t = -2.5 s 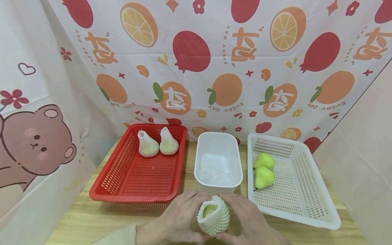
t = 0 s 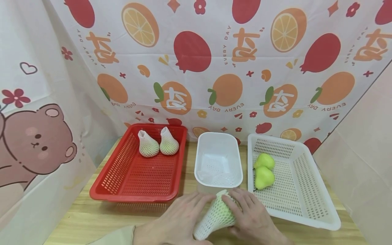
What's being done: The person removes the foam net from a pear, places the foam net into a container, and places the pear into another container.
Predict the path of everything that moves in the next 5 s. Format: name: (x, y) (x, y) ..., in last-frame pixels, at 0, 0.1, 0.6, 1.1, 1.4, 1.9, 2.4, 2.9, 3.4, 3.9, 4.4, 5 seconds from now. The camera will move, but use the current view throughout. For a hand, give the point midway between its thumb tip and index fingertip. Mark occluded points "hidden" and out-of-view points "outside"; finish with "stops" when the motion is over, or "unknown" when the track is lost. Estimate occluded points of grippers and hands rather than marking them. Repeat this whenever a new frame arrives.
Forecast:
green pear: (220, 213) (221, 213) (217, 216) (217, 219) (216, 220) (216, 217) (215, 216) (215, 217) (219, 217) (221, 215) (231, 210) (248, 208)
white foam net: (215, 215) (215, 215) (214, 217) (214, 218) (214, 219) (212, 216) (211, 216) (211, 218) (214, 219) (216, 217) (213, 212) (211, 204)
left hand: (204, 221) (206, 220) (207, 218) (209, 217) (207, 218) (203, 217) (202, 217) (201, 218) (205, 217) (206, 215) (201, 211) (200, 203)
right hand: (215, 208) (214, 209) (210, 215) (209, 218) (208, 220) (211, 222) (216, 215) (212, 218) (212, 217) (214, 216) (221, 213) (240, 212)

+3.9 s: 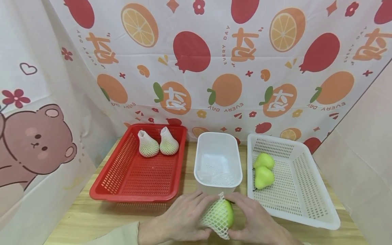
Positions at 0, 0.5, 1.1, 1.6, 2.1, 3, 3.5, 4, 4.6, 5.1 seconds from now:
green pear: (220, 215) (230, 210) (247, 208) (259, 206) (265, 205) (264, 204) (264, 204) (265, 204) (266, 201) (271, 196)
white foam net: (216, 217) (212, 212) (210, 203) (214, 191) (215, 171) (222, 143) (224, 143) (221, 144) (214, 157) (214, 157)
left hand: (205, 215) (201, 211) (200, 202) (203, 190) (203, 172) (211, 146) (211, 145) (208, 148) (204, 149) (206, 156)
right hand: (214, 216) (221, 212) (239, 211) (251, 209) (258, 208) (256, 206) (255, 207) (256, 207) (259, 203) (266, 197)

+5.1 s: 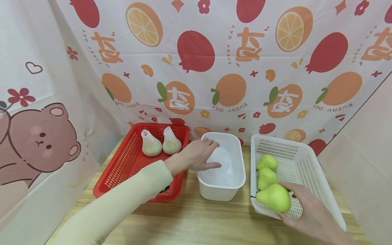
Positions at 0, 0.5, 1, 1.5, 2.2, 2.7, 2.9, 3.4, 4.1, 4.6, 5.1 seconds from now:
green pear: hidden (283, 195) (284, 194) (281, 196) (278, 196) (277, 196) (276, 189) stops
left hand: (209, 157) (206, 167) (196, 179) (188, 185) (186, 187) (184, 189) (184, 189) (183, 189) (180, 188) (172, 177) (160, 165)
right hand: (270, 199) (272, 197) (274, 197) (273, 198) (266, 199) (267, 199) (267, 200) (267, 200) (271, 194) (265, 194) (251, 200)

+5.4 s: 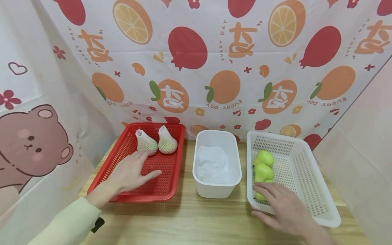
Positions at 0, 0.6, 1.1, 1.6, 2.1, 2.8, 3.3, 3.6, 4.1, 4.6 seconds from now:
pear in white foam net: (146, 143) (146, 143) (146, 143) (146, 143) (146, 143) (147, 144) (149, 145) (151, 145) (152, 147) (153, 148)
left hand: (145, 162) (134, 148) (131, 137) (131, 131) (133, 133) (133, 138) (138, 141) (141, 144) (141, 150) (141, 155)
right hand: (242, 201) (238, 207) (239, 209) stops

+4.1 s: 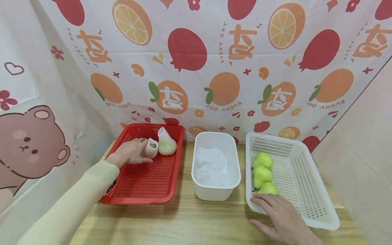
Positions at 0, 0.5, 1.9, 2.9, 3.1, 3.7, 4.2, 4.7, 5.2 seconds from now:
pear in white foam net: (151, 148) (152, 150) (150, 151) (156, 154) (160, 159) (165, 164) (175, 177) (188, 195) (196, 215)
left hand: (140, 152) (140, 156) (135, 155) (142, 158) (145, 163) (151, 170) (163, 183) (176, 203) (183, 223)

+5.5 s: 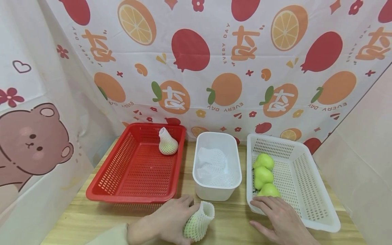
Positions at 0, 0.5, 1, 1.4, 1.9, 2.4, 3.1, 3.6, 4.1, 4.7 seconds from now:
pear in white foam net: (198, 223) (198, 227) (200, 224) (202, 219) (207, 212) (211, 209) (216, 208) (219, 209) (219, 210) (220, 213)
left hand: (185, 227) (188, 231) (188, 229) (191, 226) (197, 219) (201, 214) (207, 213) (209, 213) (211, 215) (212, 217)
right hand: (240, 214) (240, 215) (240, 212) (235, 210) (225, 210) (216, 209) (210, 207) (208, 209) (210, 210) (209, 213)

